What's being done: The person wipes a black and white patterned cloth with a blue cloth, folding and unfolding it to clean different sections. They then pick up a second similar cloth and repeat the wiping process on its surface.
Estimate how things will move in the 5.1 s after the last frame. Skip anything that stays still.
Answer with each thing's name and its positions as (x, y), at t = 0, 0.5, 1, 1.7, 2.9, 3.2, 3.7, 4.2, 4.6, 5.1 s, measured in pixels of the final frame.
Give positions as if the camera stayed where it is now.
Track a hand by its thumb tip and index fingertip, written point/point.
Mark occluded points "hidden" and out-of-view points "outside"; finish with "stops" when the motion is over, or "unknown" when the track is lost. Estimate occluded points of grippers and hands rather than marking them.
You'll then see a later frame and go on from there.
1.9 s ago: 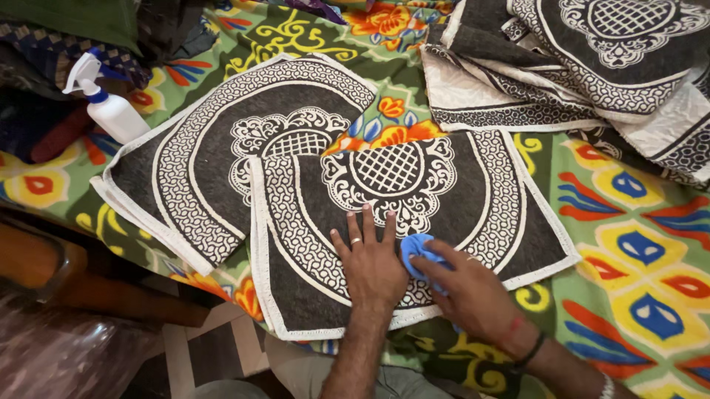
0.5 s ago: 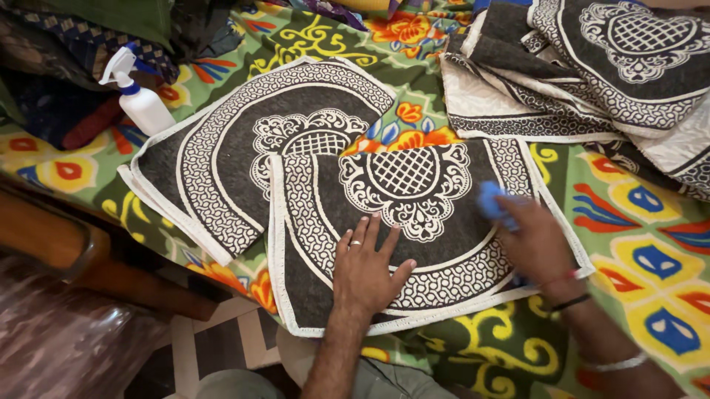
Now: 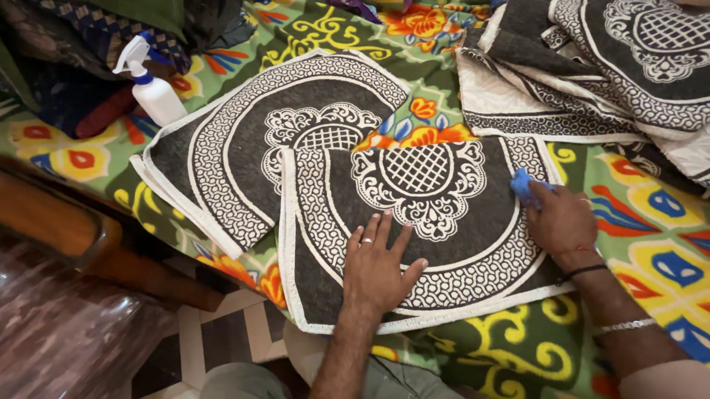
blue cleaning cloth: (526, 188) (442, 216) (435, 240) (436, 260) (551, 221) (470, 236) (467, 209) (511, 188) (446, 203) (506, 212)
left hand: (422, 262)/(406, 224) (422, 262)/(405, 224) (419, 264)/(404, 225) (418, 262)/(404, 223) (441, 253)/(412, 221) (442, 258)/(415, 222) (443, 258)/(416, 221) (440, 258)/(415, 224) (440, 241)/(423, 216) (437, 216)/(423, 194)
right hand: (529, 202)/(526, 186) (450, 241)/(439, 223) (451, 264)/(442, 238) (450, 293)/(439, 268) (547, 242)/(548, 222) (478, 261)/(469, 241) (469, 243)/(465, 216) (517, 210)/(509, 191) (465, 234)/(443, 211) (440, 214)/(426, 191)

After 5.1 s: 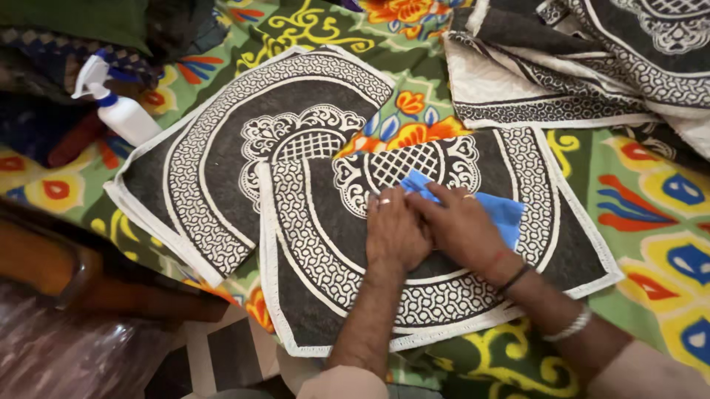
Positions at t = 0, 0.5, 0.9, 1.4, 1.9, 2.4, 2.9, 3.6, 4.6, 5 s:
blue cleaning cloth: (499, 215) (499, 126) (445, 139) (400, 190) (386, 268) (284, 328) (277, 322) (291, 248) (283, 176) (265, 164)
left hand: (427, 221)/(411, 197) (429, 224)/(415, 183) (432, 227)/(411, 179) (410, 231)/(395, 195) (302, 289)/(272, 270) (261, 310)/(272, 303) (263, 315)/(260, 305) (287, 293)/(270, 273) (328, 251)/(294, 214) (331, 253)/(297, 218)
right hand: (428, 220)/(411, 197) (502, 148)/(490, 128) (456, 161)/(441, 144) (407, 207)/(397, 178) (339, 302)/(304, 276) (312, 355)/(279, 340) (308, 352)/(273, 339) (311, 298)/(291, 259) (311, 187)/(278, 170) (289, 182)/(268, 172)

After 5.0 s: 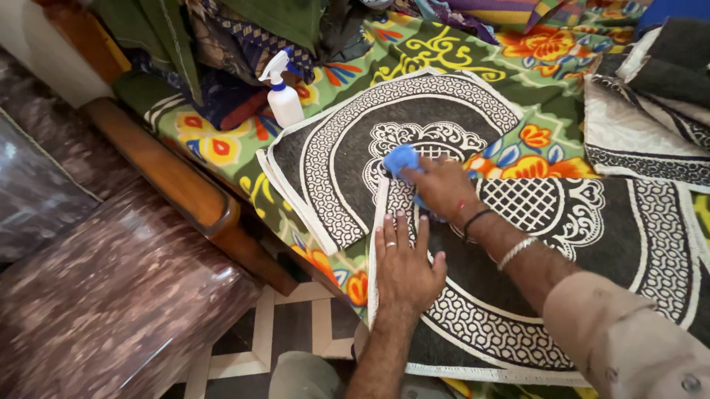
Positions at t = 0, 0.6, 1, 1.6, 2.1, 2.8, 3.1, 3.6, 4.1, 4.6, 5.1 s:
blue cleaning cloth: (402, 163) (483, 164) (456, 213) (532, 196) (671, 200) (629, 285) (595, 291) (544, 284) (641, 259) (524, 257) (495, 239)
left hand: (443, 255)/(420, 216) (440, 255)/(418, 216) (440, 239)/(424, 213) (448, 234)/(431, 199) (445, 234)/(429, 199) (464, 240)/(454, 217) (542, 307)/(519, 265) (528, 305)/(508, 275) (473, 266)/(449, 254) (473, 262)/(457, 235) (472, 263)/(453, 230)
right hand: (417, 184)/(401, 170) (490, 179)/(483, 167) (468, 241)/(458, 218) (534, 224)/(528, 210) (662, 217)/(667, 196) (641, 329)/(643, 285) (606, 335)/(601, 298) (551, 321)/(548, 288) (629, 281)/(642, 255) (544, 293)/(520, 274) (501, 271)/(491, 244)

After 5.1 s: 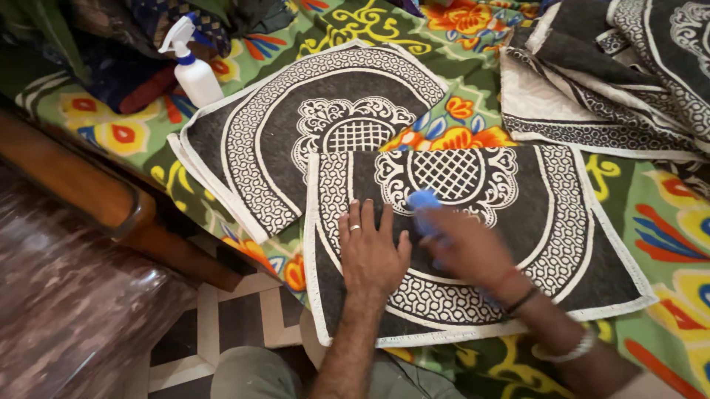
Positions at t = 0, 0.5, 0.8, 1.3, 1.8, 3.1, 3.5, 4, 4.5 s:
blue cleaning cloth: (425, 208) (467, 169) (341, 201) (298, 171) (509, 167) (673, 252) outside outside outside
black and white patterned cloth: (459, 238) (459, 238) (459, 238) (459, 238) (459, 238) (459, 238) (459, 238) (452, 232) (561, 41)
left hand: (406, 235)/(386, 204) (398, 234)/(367, 200) (385, 230)/(356, 209) (387, 236)/(363, 218) (388, 239)/(370, 209) (374, 257)/(356, 229) (362, 196)/(360, 177) (331, 162)/(336, 145) outside
right hand: (433, 239)/(422, 213) (477, 186)/(473, 167) (378, 225)/(358, 202) (340, 175)/(318, 168) (511, 178)/(502, 158) (642, 278)/(647, 275) (657, 247)/(667, 232) (535, 158)/(531, 146) outside

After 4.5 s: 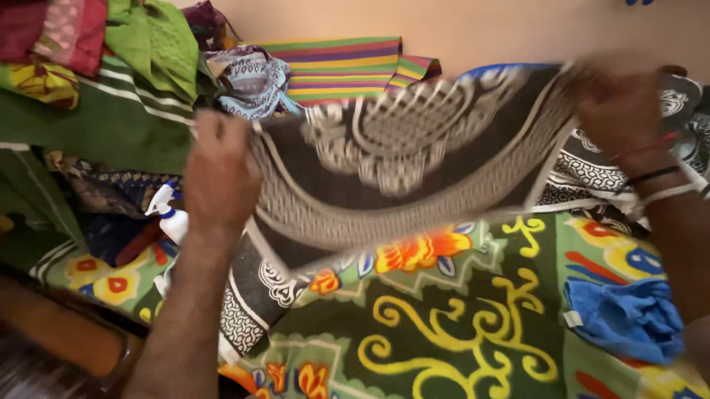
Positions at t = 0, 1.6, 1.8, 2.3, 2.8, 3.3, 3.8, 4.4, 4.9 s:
blue cleaning cloth: (625, 318) hidden (433, 330) (517, 323) (440, 332) (466, 290) (521, 267) (485, 265) (459, 326)
black and white patterned cloth: (405, 172) (423, 306) stops
left hand: (244, 145)/(244, 133) (416, 349)/(405, 315) (418, 353)/(409, 314) (414, 348)/(407, 316) (407, 353)/(404, 315) (409, 330)/(399, 312) (407, 319)/(399, 291) (406, 319)/(397, 292) (437, 334)/(408, 268)

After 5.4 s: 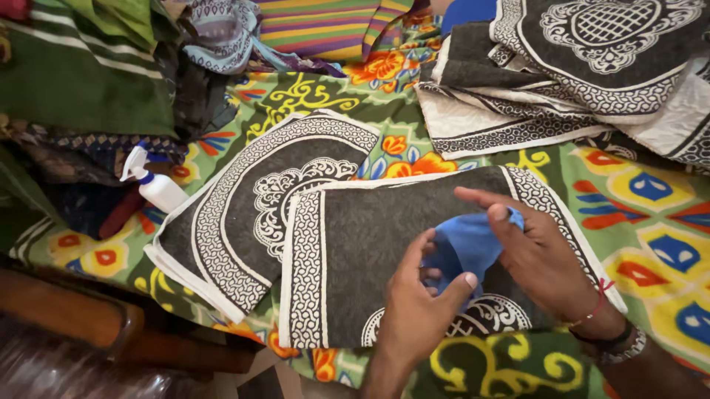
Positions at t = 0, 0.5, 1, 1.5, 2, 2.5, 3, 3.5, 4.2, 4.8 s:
blue cleaning cloth: (468, 246) (443, 244) (462, 248) (454, 241) (431, 275) (443, 274) (430, 278) (389, 261) (418, 258) (417, 256)
left hand: (465, 284)/(432, 233) (466, 264)/(416, 231) (386, 212)/(384, 211) (361, 237)/(364, 225) (425, 368)/(440, 343) (434, 377)/(434, 354) (458, 318)/(457, 296) (331, 233)/(332, 223) (337, 316)/(339, 305) (325, 277)/(328, 271)
right hand: (491, 214)/(462, 201) (486, 279)/(455, 214) (502, 186)/(497, 169) (474, 307)/(464, 292) (522, 298)/(492, 267) (562, 281)/(545, 262) (502, 301)/(472, 264) (490, 205)/(488, 199) (538, 305)/(530, 293) (510, 244)/(502, 243)

